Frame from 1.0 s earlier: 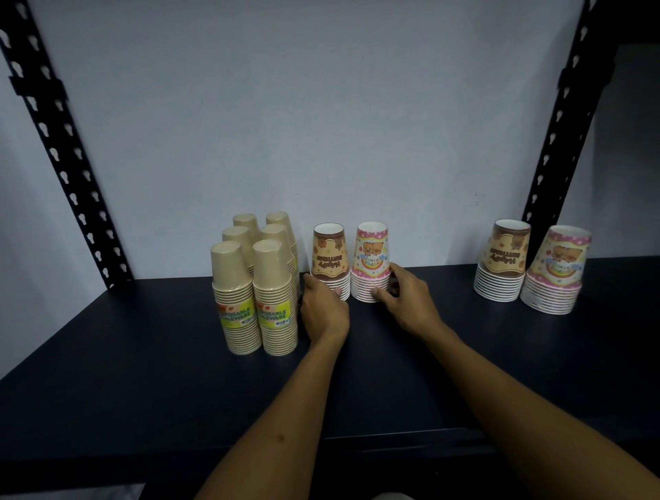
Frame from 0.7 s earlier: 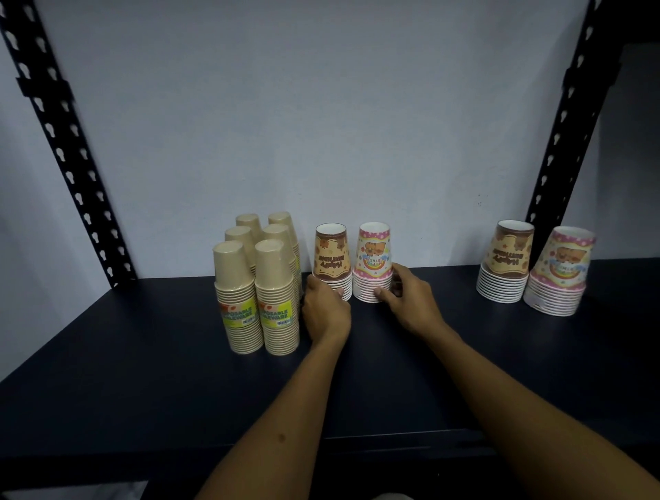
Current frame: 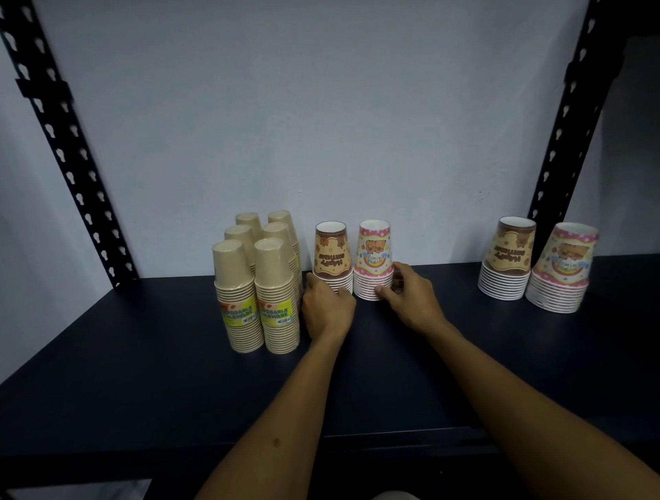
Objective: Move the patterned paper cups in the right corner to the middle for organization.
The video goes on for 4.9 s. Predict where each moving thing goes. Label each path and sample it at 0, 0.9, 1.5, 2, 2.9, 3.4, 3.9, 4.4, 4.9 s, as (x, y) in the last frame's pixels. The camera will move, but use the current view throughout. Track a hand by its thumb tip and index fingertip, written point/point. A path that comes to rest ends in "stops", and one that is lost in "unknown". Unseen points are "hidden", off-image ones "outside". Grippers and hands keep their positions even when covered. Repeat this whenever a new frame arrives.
stack of brown Happy Birthday paper cups: (508, 259) (508, 259) (508, 259) (508, 257) (436, 276) (339, 290) (336, 285) stops
stack of pink teddy bear paper cups: (563, 268) (563, 268) (563, 268) (563, 266) (487, 279) (389, 288) (384, 286) stops
left hand: (341, 289)/(317, 277) (380, 319)/(374, 315) (487, 309)/(475, 306) (515, 286)/(490, 255) (450, 305)/(422, 279) (357, 318)/(324, 299) (346, 313)/(318, 296) stops
right hand: (377, 287)/(387, 262) (402, 312)/(408, 304) (568, 315)/(583, 309) (548, 290)/(576, 267) (479, 307)/(494, 275) (387, 316)/(401, 282) (381, 316)/(397, 282) (383, 320)/(397, 284) (383, 320)/(397, 288)

